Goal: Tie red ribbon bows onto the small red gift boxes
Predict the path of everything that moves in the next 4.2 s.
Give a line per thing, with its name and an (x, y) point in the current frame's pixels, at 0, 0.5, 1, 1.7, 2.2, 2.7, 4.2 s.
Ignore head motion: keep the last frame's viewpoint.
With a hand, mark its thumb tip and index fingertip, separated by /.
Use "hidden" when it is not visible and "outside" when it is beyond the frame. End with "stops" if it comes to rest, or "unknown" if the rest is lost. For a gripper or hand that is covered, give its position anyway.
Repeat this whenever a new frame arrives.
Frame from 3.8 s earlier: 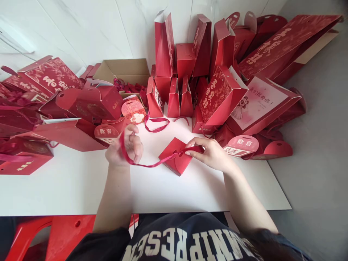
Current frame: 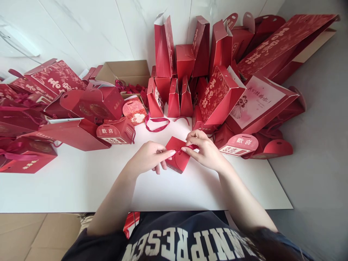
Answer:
small red gift box: (177, 154) (177, 153) (178, 153) (177, 147) (177, 147) (177, 148) (175, 151)
red satin ribbon: (179, 152) (179, 148) (179, 150) (176, 145) (177, 143) (178, 146) (170, 148)
left hand: (175, 152)/(169, 161) (175, 146)/(167, 155) (173, 149)/(167, 155) (170, 142)/(166, 147) (169, 142)/(165, 148) (173, 147)/(164, 157) (171, 140)/(173, 143)
right hand: (184, 148)/(187, 150) (184, 146)/(187, 150) (183, 145)/(187, 154) (186, 139)/(193, 147) (188, 138)/(192, 145) (185, 141)/(193, 148) (184, 142)/(189, 151)

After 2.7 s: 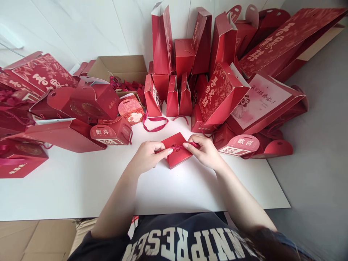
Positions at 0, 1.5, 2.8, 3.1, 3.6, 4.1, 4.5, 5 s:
red satin ribbon: (177, 148) (170, 150) (172, 140) (174, 139) (172, 142) (174, 142) stops
left hand: (173, 149)/(164, 160) (170, 141)/(172, 144) (173, 143)/(175, 141) (172, 146)/(175, 142) (175, 147)/(176, 144) (176, 144)/(177, 146) (177, 144)/(178, 144) (177, 141)/(170, 139)
right hand: (185, 143)/(194, 150) (184, 144)/(189, 153) (179, 142)/(173, 143) (180, 140)/(172, 140) (177, 141)/(168, 144) (180, 142)/(179, 140) (179, 137)/(178, 143) (183, 138)/(182, 141)

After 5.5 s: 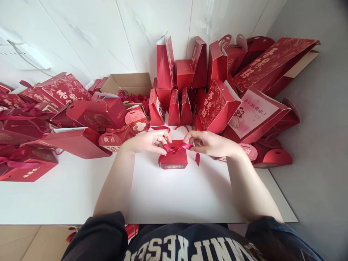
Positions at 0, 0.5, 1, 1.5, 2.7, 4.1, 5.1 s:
small red gift box: (174, 156) (174, 155) (175, 155) (173, 156) (174, 152) (171, 149) (171, 156)
left hand: (168, 153)/(170, 145) (169, 145)/(158, 152) (175, 145)/(166, 152) (169, 146)/(158, 151) (170, 153)/(163, 156) (175, 140)/(174, 144) (176, 142)/(175, 145)
right hand: (192, 149)/(186, 145) (181, 148)/(190, 154) (179, 147)/(183, 151) (181, 145)/(185, 150) (183, 143)/(190, 147) (184, 138)/(191, 145) (181, 137)/(179, 142)

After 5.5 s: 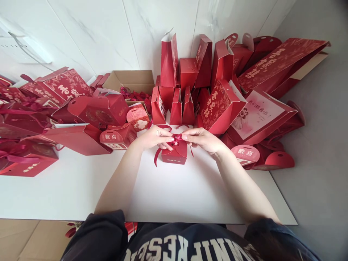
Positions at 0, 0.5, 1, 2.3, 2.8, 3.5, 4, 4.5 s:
red satin ribbon: (177, 138) (175, 141) (175, 141) (172, 145) (173, 146) (173, 148) (175, 146) (176, 146)
left hand: (176, 139)/(177, 142) (177, 147)/(180, 143) (177, 141)/(177, 143) (169, 147)/(161, 151) (166, 146)/(158, 149) (169, 152)/(169, 153) (176, 148)/(177, 148) (177, 149)/(178, 148)
right hand: (183, 138)/(178, 139) (179, 147)/(171, 139) (179, 142)/(180, 143) (177, 139)/(186, 147) (183, 145)/(193, 148) (183, 147)/(192, 150) (185, 144)/(194, 149) (185, 149)/(180, 150)

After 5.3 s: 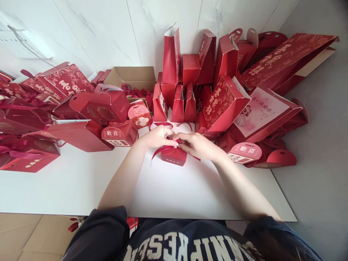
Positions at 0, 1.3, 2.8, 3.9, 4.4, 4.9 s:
red satin ribbon: (176, 143) (174, 144) (178, 150) (174, 151) (175, 150) (177, 148)
left hand: (179, 146)/(177, 145) (178, 147)/(169, 141) (171, 143)/(174, 144) (168, 151)/(167, 152) (164, 152)/(163, 154) (165, 154)/(162, 154)
right hand: (180, 145)/(174, 144) (178, 143)/(177, 144) (177, 142)/(176, 146) (178, 148)/(179, 151) (183, 146)/(185, 148) (185, 139)/(181, 139)

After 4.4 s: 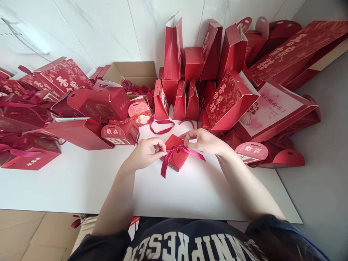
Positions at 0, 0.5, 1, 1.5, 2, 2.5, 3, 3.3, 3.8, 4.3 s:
left hand: (165, 152)/(164, 153) (166, 153)/(163, 153) (162, 145)/(164, 146) (161, 157)/(156, 162) (157, 152)/(154, 157) (166, 143)/(171, 141) (171, 150)/(168, 152) (169, 151)/(166, 153) (168, 151)/(168, 148) (166, 154)/(169, 152)
right hand: (185, 145)/(186, 148) (187, 138)/(182, 138) (183, 141)/(181, 143) (182, 145)/(181, 146) (183, 145)/(181, 147) (172, 152)/(168, 142) (179, 140)/(181, 142) (188, 151)/(188, 152) (193, 172)/(188, 178) (184, 146)/(179, 147)

